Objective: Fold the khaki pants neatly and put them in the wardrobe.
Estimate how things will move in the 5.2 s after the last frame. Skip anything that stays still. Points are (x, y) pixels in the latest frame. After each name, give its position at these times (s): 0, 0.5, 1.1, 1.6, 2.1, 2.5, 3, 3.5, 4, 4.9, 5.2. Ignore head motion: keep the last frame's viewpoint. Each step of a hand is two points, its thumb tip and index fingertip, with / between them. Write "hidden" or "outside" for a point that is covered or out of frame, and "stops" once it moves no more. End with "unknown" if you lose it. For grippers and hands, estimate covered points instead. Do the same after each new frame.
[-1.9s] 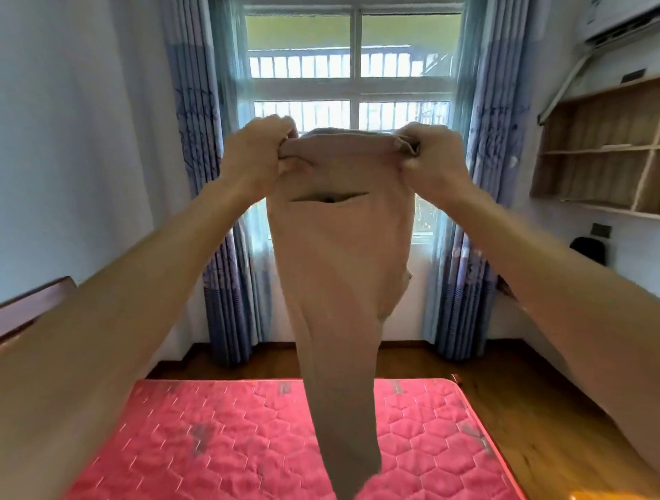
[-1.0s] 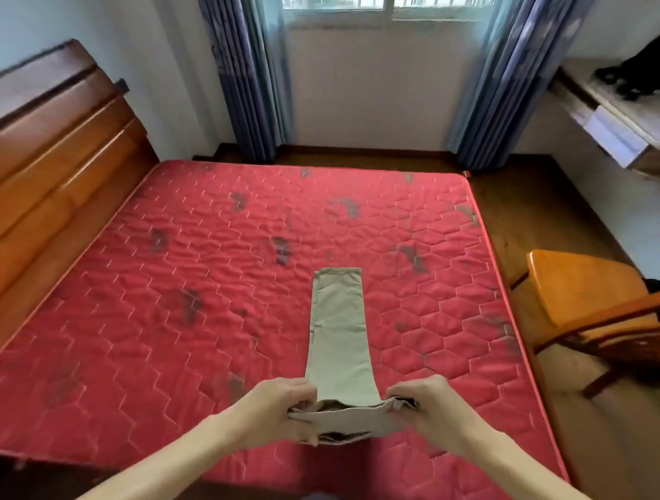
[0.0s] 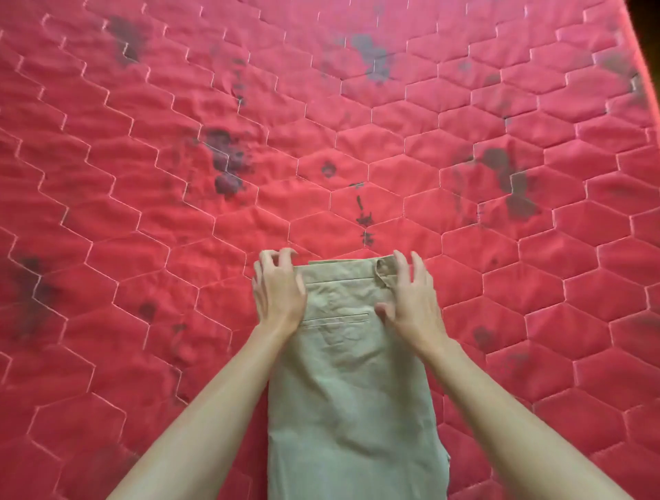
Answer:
khaki pants: (353, 387) (353, 422) (353, 484) (355, 433) (347, 369) (345, 394) outside hidden hidden hidden hidden
left hand: (297, 275)/(293, 256) (327, 484)/(305, 432) outside (259, 395)/(274, 401) (327, 339)/(299, 302) (320, 369)/(283, 367) outside unknown
right hand: (386, 303)/(395, 260) (384, 487)/(392, 428) outside (450, 412)/(455, 435) (366, 343)/(404, 311) (375, 369)/(393, 356) outside unknown

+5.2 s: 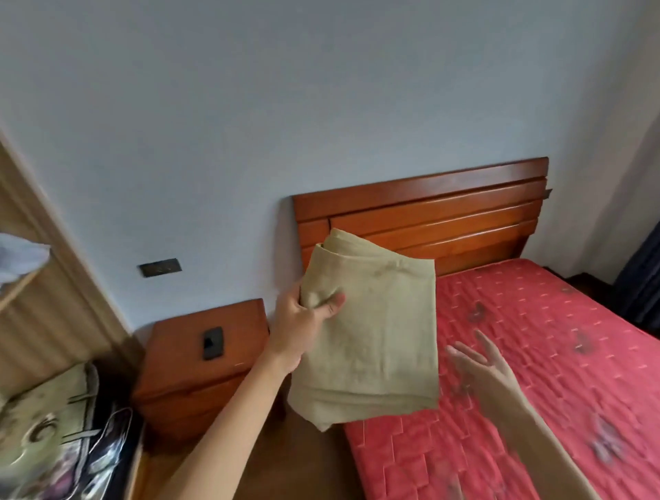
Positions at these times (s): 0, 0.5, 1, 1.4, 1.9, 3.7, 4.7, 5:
khaki pants: (369, 330) (223, 305) (97, 259) outside outside outside hidden hidden
left hand: (347, 298)/(339, 289) (207, 262)/(206, 251) (80, 220)/(62, 214) outside outside outside outside outside
right hand: (447, 350)/(466, 327) (229, 281)/(215, 241) (116, 235)/(100, 225) outside outside outside outside outside

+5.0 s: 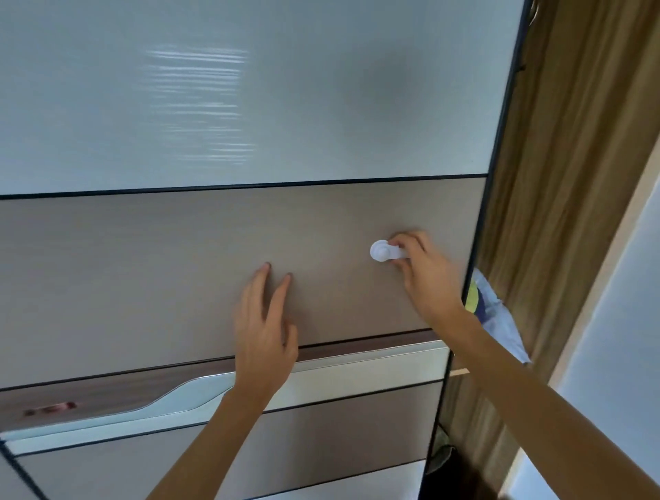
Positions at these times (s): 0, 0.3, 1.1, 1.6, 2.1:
sliding wardrobe door: (242, 268) (286, 266) (347, 260) (356, 262) (335, 269)
left hand: (281, 322)/(283, 279) (325, 311)/(322, 267) (403, 304)/(404, 262) (402, 311)/(416, 263) (401, 329)/(406, 279)
right hand: (400, 259)/(393, 245) (473, 269)/(460, 244) (536, 250)/(533, 236) (552, 251)/(546, 235) (513, 324)/(522, 289)

